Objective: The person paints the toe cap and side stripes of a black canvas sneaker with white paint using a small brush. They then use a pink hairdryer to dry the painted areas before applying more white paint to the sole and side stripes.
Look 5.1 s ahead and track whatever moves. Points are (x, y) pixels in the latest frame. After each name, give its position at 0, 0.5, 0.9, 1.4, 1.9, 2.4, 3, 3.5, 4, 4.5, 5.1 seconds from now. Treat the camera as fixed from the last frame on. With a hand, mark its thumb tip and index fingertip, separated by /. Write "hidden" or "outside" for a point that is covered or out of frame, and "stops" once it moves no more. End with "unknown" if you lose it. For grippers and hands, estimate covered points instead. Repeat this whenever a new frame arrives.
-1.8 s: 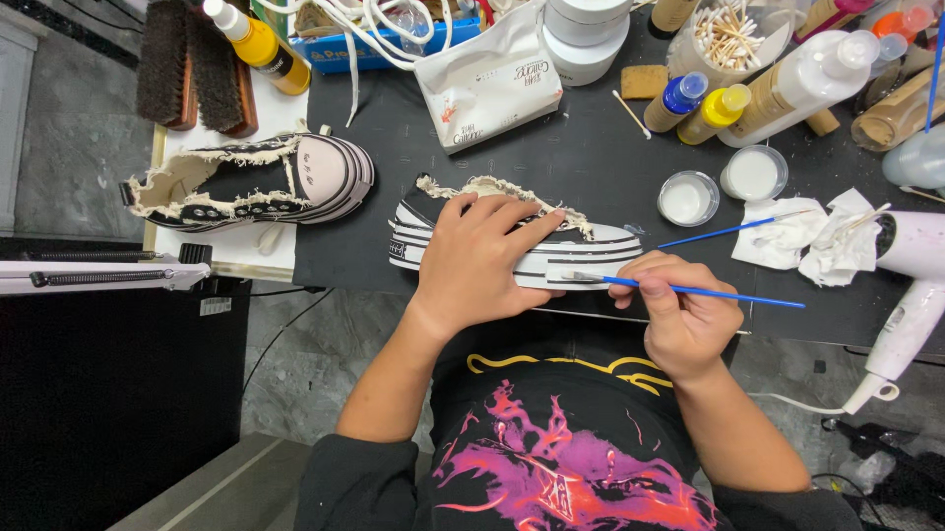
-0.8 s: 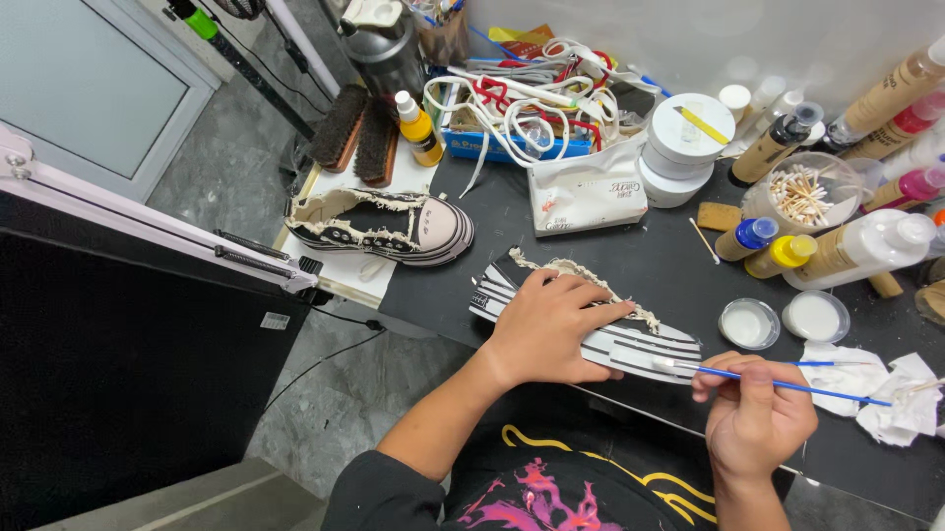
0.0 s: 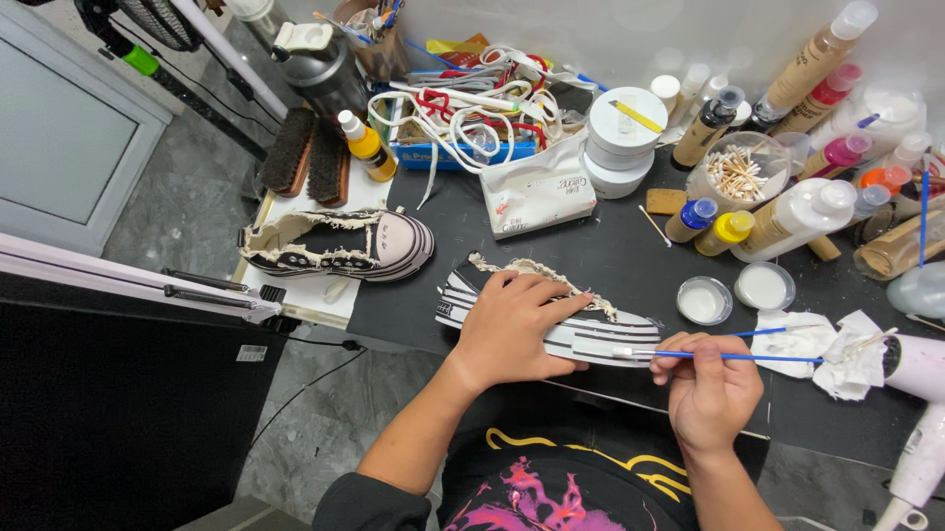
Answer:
black canvas sneaker with white striped sole: (546, 317) (543, 314) (524, 316) (528, 321) (531, 322) (527, 319) (522, 318) (541, 310) stops
blue flat-tipped paintbrush: (719, 355) (711, 357) (674, 355) (778, 373) outside (879, 416) (782, 386) (766, 372) (694, 379) (703, 387) (695, 386)
left hand: (581, 367)/(589, 297) (576, 368)/(584, 298) (554, 366)/(566, 299) (557, 364)/(567, 298) (561, 367)/(571, 298) (555, 366)/(565, 298) (549, 359)/(560, 293) (566, 364)/(578, 293) (568, 370)/(582, 291) stops
right hand: (707, 344)/(691, 346) (701, 346)/(686, 349) (666, 348)/(649, 350) (789, 366)/(753, 365) outside/(896, 404) (884, 414)/(841, 394) (788, 378)/(755, 371) (755, 362)/(738, 358) (659, 366)/(654, 362) (672, 370)/(665, 365) (656, 365)/(652, 360)

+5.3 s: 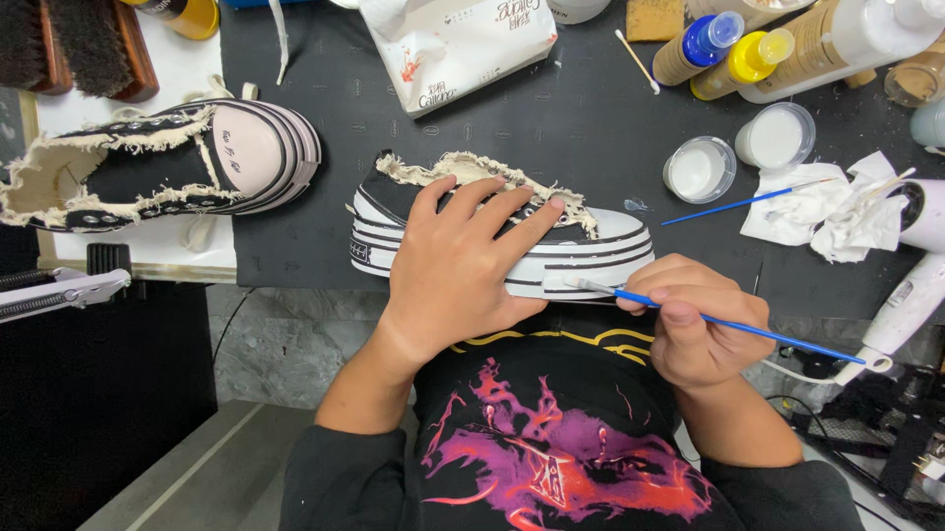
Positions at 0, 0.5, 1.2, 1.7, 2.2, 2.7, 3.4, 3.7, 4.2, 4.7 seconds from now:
blue flat-tipped paintbrush: (713, 320) (695, 325) (699, 324) (702, 330) (747, 325) (744, 328) (751, 321) (734, 308) (722, 241) (708, 234)
left hand: (542, 300)/(561, 204) (542, 299)/(562, 203) (544, 302)/(563, 203) (545, 303)/(565, 201) (540, 300)/(561, 204) (533, 297)/(556, 203) (534, 296)/(555, 201) (539, 294)/(556, 200) (545, 290)/(556, 202) (525, 284)/(499, 249)
right hand: (671, 299)/(662, 288) (651, 306)/(646, 292) (655, 302)/(648, 291) (659, 306)/(654, 295) (701, 299)/(688, 292) (702, 308)/(690, 298) (708, 303)/(688, 291) (674, 289)/(663, 283) (729, 226)/(691, 243) (728, 219)/(691, 231)

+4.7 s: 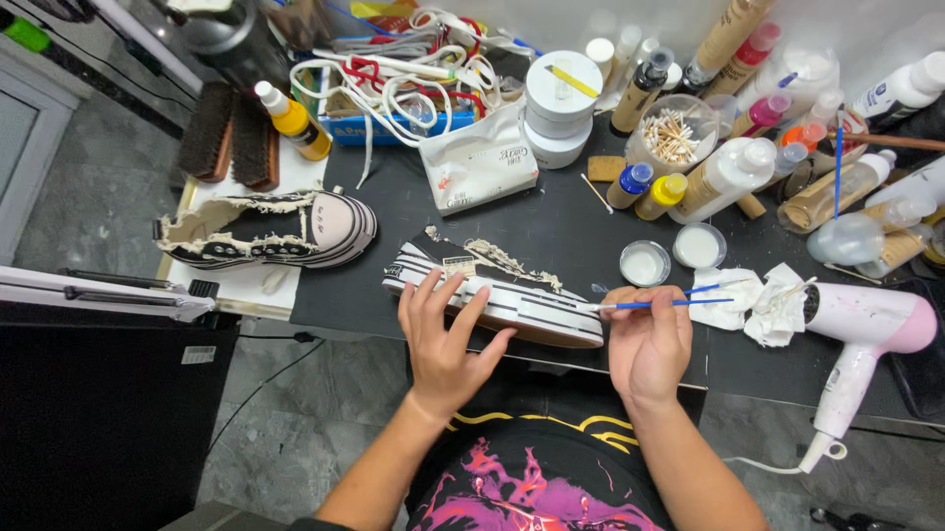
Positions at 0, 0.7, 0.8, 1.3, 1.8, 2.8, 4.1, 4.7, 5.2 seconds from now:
black canvas sneaker with white striped sole: (495, 295) (467, 317) (467, 318) (516, 298) (518, 294) (563, 187) (561, 162) stops
blue flat-tipped paintbrush: (656, 304) (623, 361) (615, 371) (654, 349) (629, 346) (717, 265) (657, 296) (657, 295) (654, 287)
left hand: (509, 335)/(488, 293) (552, 410)/(436, 337) (529, 423)/(436, 343) (512, 439)/(478, 333) (471, 316)/(464, 279) (529, 202)/(506, 129) (547, 193)/(522, 128) (550, 196)/(521, 129) (554, 200)/(520, 132)
right hand: (668, 292)/(643, 302) (640, 349)/(612, 364) (634, 359)/(607, 376) (657, 355)/(625, 348) (640, 350)/(609, 348) (709, 278)/(701, 254) (624, 309)/(634, 282) (632, 303)/(636, 280) (631, 303)/(636, 279)

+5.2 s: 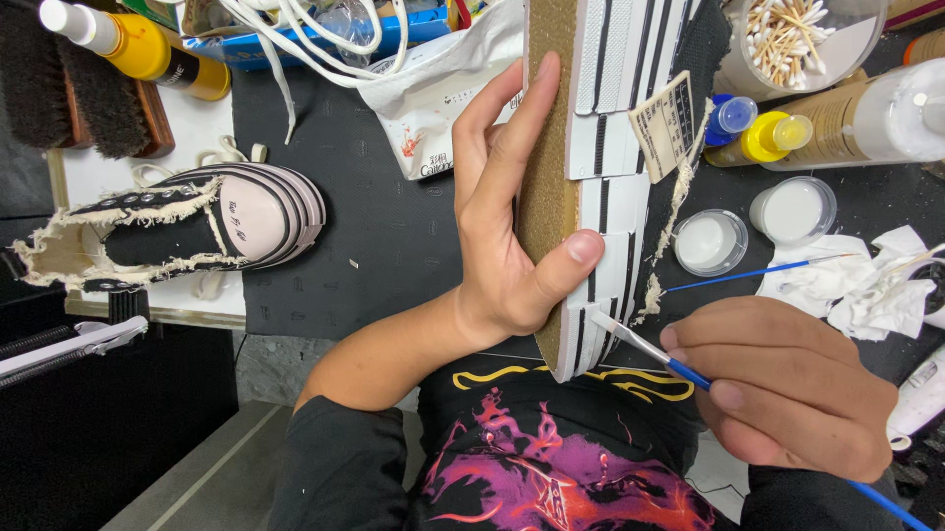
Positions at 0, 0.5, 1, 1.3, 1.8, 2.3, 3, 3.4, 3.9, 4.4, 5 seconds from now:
black canvas sneaker with white striped sole: (608, 168) (608, 172) (599, 164) (597, 159) (588, 156) (586, 153) (586, 150) (584, 148) (580, 143) (589, 147) (591, 156)
blue flat-tipped paintbrush: (758, 416) (755, 416) (754, 439) (747, 448) (744, 456) (747, 458) (730, 467) (730, 460) (730, 464) (759, 417) (757, 424)
left hand: (595, 238)/(536, 96) (596, 243)/(540, 95) (585, 229)/(528, 87) (577, 225)/(520, 88) (565, 219)/(511, 73) (565, 212)/(507, 77) (554, 206)/(509, 66) (550, 204)/(511, 69) (546, 194)/(504, 59) (553, 194)/(514, 66) (567, 212)/(518, 74)
right hand: (719, 443)/(723, 382) (730, 441)/(723, 373) (705, 455)/(699, 390) (699, 470)/(694, 396) (691, 470)/(688, 399) (690, 475)/(691, 403) (660, 463)/(672, 402) (664, 463)/(672, 402) (661, 460)/(671, 406) (701, 420)/(707, 369) (696, 406)/(708, 365)

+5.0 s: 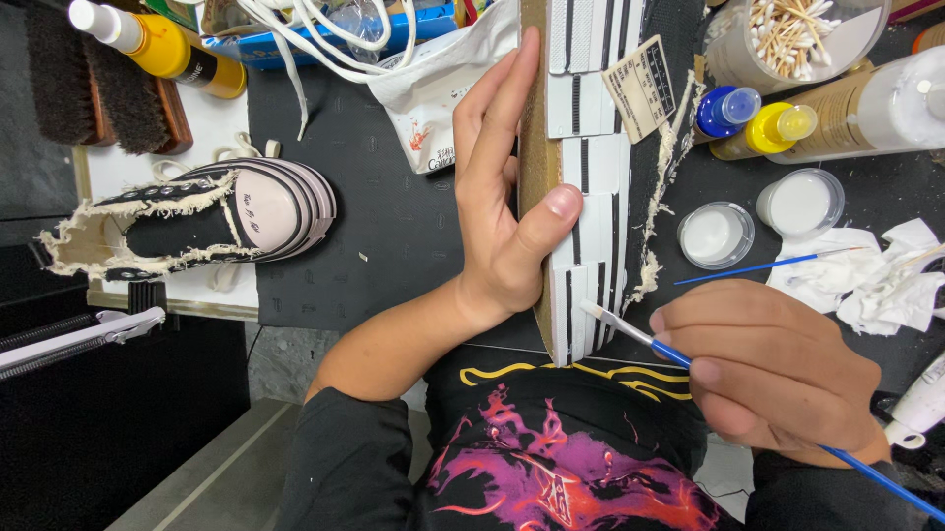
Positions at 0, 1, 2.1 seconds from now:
blue flat-tipped paintbrush: (756, 406) (771, 422) (776, 404)
right hand: (695, 389)/(708, 349) (682, 389)/(687, 351) (701, 362)/(707, 325)

